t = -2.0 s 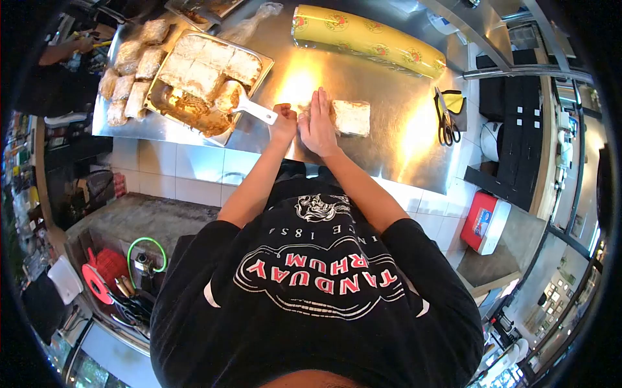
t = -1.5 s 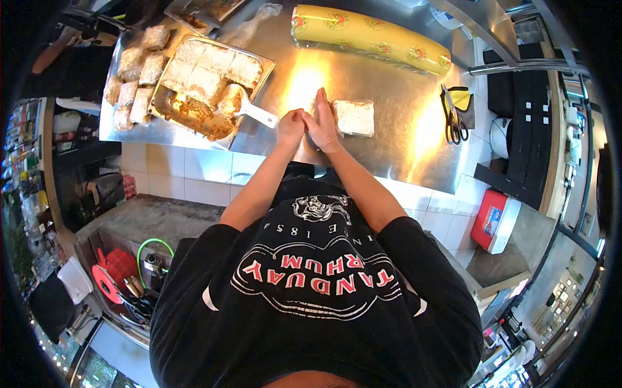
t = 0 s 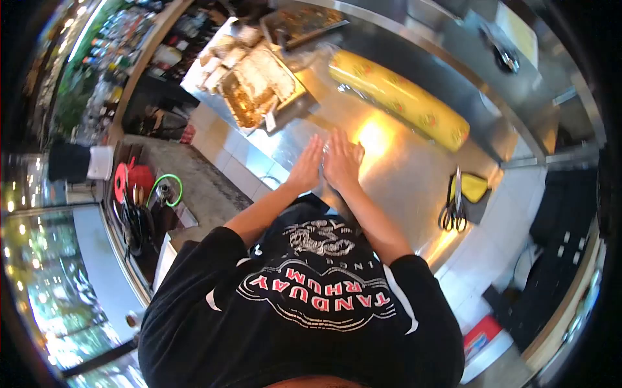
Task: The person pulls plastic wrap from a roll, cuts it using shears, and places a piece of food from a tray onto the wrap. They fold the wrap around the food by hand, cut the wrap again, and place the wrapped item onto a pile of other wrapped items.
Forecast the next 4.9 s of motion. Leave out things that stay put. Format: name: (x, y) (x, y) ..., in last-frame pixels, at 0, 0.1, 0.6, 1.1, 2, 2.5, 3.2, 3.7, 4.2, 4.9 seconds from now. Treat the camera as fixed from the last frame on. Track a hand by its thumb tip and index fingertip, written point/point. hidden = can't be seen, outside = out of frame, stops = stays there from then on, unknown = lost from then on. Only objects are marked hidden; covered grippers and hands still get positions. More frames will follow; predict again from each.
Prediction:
plastic-wrapped square of food: (348, 155) (347, 155) (343, 153) (350, 159) (192, 92) (184, 76) (205, 56) (203, 62) stops
left hand: (318, 162)/(321, 138) (320, 162)/(325, 139) (323, 143)/(318, 141) (346, 153)/(340, 149) (183, 88)/(191, 88) (179, 73)/(182, 75) (199, 51)/(203, 55) (102, 50)/(108, 44) (44, 145)/(26, 143) (52, 293)/(39, 291)
right hand: (328, 153)/(334, 132) (329, 152)/(335, 133) (327, 154)/(333, 134) (356, 160)/(356, 162) (236, 108)/(241, 111) (251, 96)/(257, 94) (257, 112)/(265, 110) (115, 54)/(124, 24) (45, 149)/(29, 134) (41, 273)/(28, 272)

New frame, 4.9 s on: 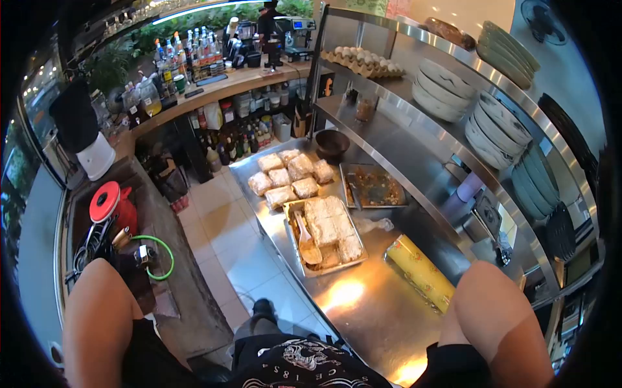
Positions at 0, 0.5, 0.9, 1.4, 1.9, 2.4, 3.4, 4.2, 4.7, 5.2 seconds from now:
yellow roll of plastic wrap: (424, 274) (424, 274) (424, 274) (424, 274) (424, 274) (431, 275) (448, 263) (494, 270) (483, 277) (456, 297)
clear sheet of plastic wrap: hidden hidden hidden hidden hidden (408, 287) (429, 268) (447, 288) (426, 307) (393, 324)

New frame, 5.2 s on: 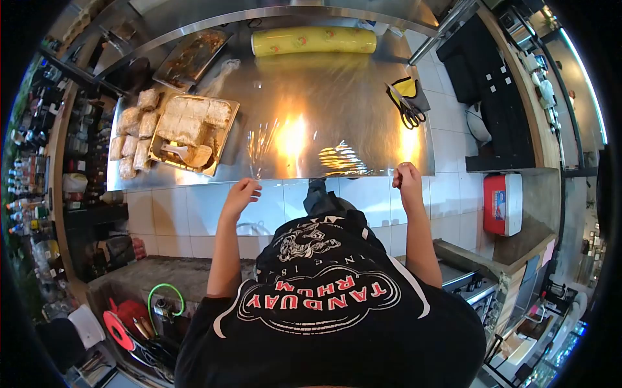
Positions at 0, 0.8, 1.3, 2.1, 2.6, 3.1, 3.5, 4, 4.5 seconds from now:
yellow roll of plastic wrap: (314, 41) (314, 41) (318, 62) (319, 72) stops
clear sheet of plastic wrap: (321, 126) (322, 129) (320, 131) (304, 138) stops
white serving paddle: (189, 154) (189, 154) (189, 154) (189, 154) (190, 153) (182, 156) (177, 121) (175, 103) (173, 108)
left hand: (254, 179)/(257, 184) (271, 182)/(275, 180) (288, 178)/(292, 176) (204, 187)/(205, 186) (201, 193)/(202, 192) (193, 192)/(195, 190) (178, 170)/(182, 168) (170, 165)/(176, 165) (170, 165)/(175, 166)
right hand: (401, 163)/(400, 168) (371, 178)/(374, 190) (336, 66)/(338, 51) (223, 118)/(217, 119) (162, 149)/(164, 147) (154, 147)/(157, 146) (178, 97)/(175, 98) (169, 93)/(170, 96) (165, 102)/(168, 101)

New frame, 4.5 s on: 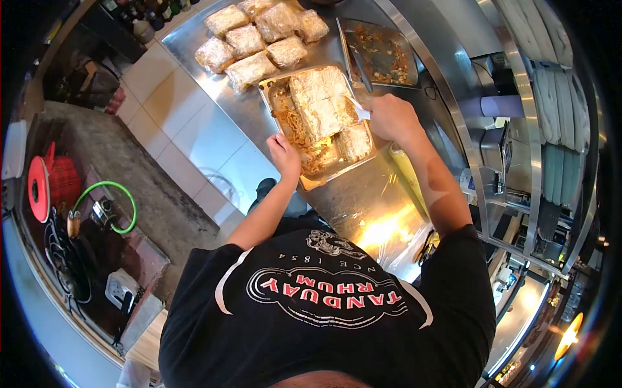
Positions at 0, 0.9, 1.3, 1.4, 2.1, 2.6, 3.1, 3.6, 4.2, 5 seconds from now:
square slice of baked pasta: (322, 118) (320, 121) (307, 132) (309, 132) (299, 127) (317, 134) (359, 220) (378, 235) stops
clear sheet of plastic wrap: (374, 213) (374, 213) (374, 213) (374, 213) (374, 213) (374, 213) (374, 213) (383, 229) stops
white serving paddle: (357, 109) (347, 114) (344, 154) (349, 159) (325, 152) (336, 170) (356, 245) (365, 253) (363, 256) (345, 198)
left hand: (280, 132)/(279, 135) (284, 132)/(284, 134) (284, 132)/(284, 134) (284, 132)/(282, 133) (284, 129)/(270, 117) (277, 146)/(275, 140) (320, 225)/(311, 215) (335, 229)/(328, 226) (338, 229)/(335, 233) (340, 240)/(339, 242)
right hand: (377, 115)/(373, 111) (365, 107)/(365, 109) (369, 160)/(365, 160) (374, 169)/(368, 165) (340, 156)/(337, 149) (350, 180)/(349, 172) (362, 259)/(363, 252) (366, 269)/(361, 265) (363, 273)/(355, 273) (358, 226)/(350, 228)

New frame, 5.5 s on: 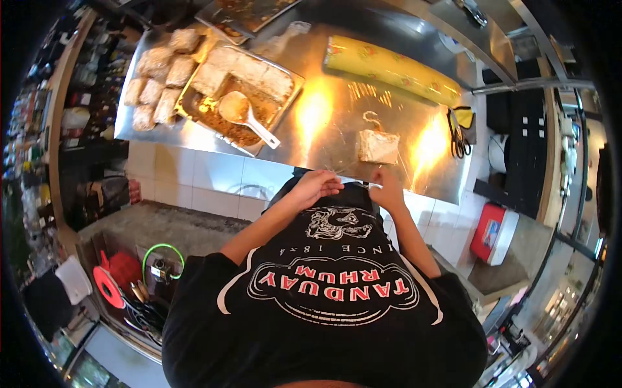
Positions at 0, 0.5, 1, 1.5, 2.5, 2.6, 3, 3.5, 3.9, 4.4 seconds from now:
clear sheet of plastic wrap: (374, 133) (380, 136) (378, 129) (381, 131) (382, 128) (383, 126) (377, 126) stops
left hand: (333, 169)/(337, 175) (330, 152)/(325, 160) (324, 133)/(324, 138) (364, 152)/(357, 134) (359, 155)/(357, 153) (357, 141)/(356, 139) (349, 128)/(346, 126) (345, 122)/(342, 118) (360, 154)/(363, 142) (354, 147)/(358, 138)
right hand: (374, 181)/(376, 175) (409, 180)/(411, 177) (410, 149)/(411, 148) (411, 156)/(411, 153) (413, 163)/(415, 159) (412, 155)/(414, 151) (401, 143)/(402, 141) (404, 141)/(408, 137) (396, 147)/(397, 141) (389, 147)/(388, 137)

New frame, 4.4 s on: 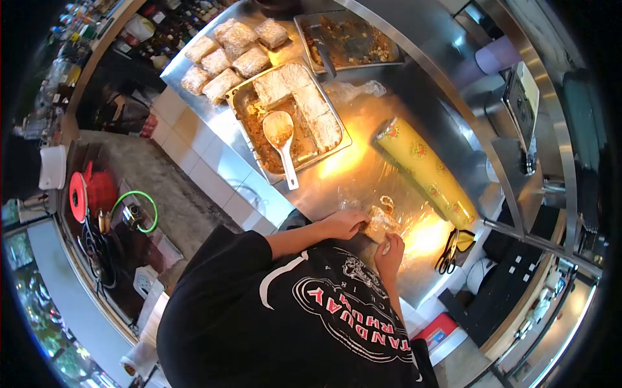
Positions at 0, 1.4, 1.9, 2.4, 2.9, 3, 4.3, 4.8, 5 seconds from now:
yellow roll of plastic wrap: (427, 173) (433, 169) (432, 170) (433, 167) (434, 166) (435, 160) stops
black-handled shears: (450, 253) (463, 254) (463, 233) (464, 231) (461, 227) (465, 229) (461, 220) (455, 213) (450, 205)
left hand: (358, 226)/(366, 220) (439, 187)/(459, 169) (440, 183)/(460, 166) (441, 181)/(461, 163) (444, 180)/(462, 162) (454, 186)/(463, 169) (445, 219)/(444, 212) stops
right hand: (386, 240)/(390, 232) (463, 256)/(466, 260) (464, 238)/(470, 243) (464, 237)/(469, 239) (462, 233)/(469, 238) (465, 235)/(470, 241) (463, 221)/(467, 228) (456, 219)/(462, 224) (451, 212)/(460, 220)

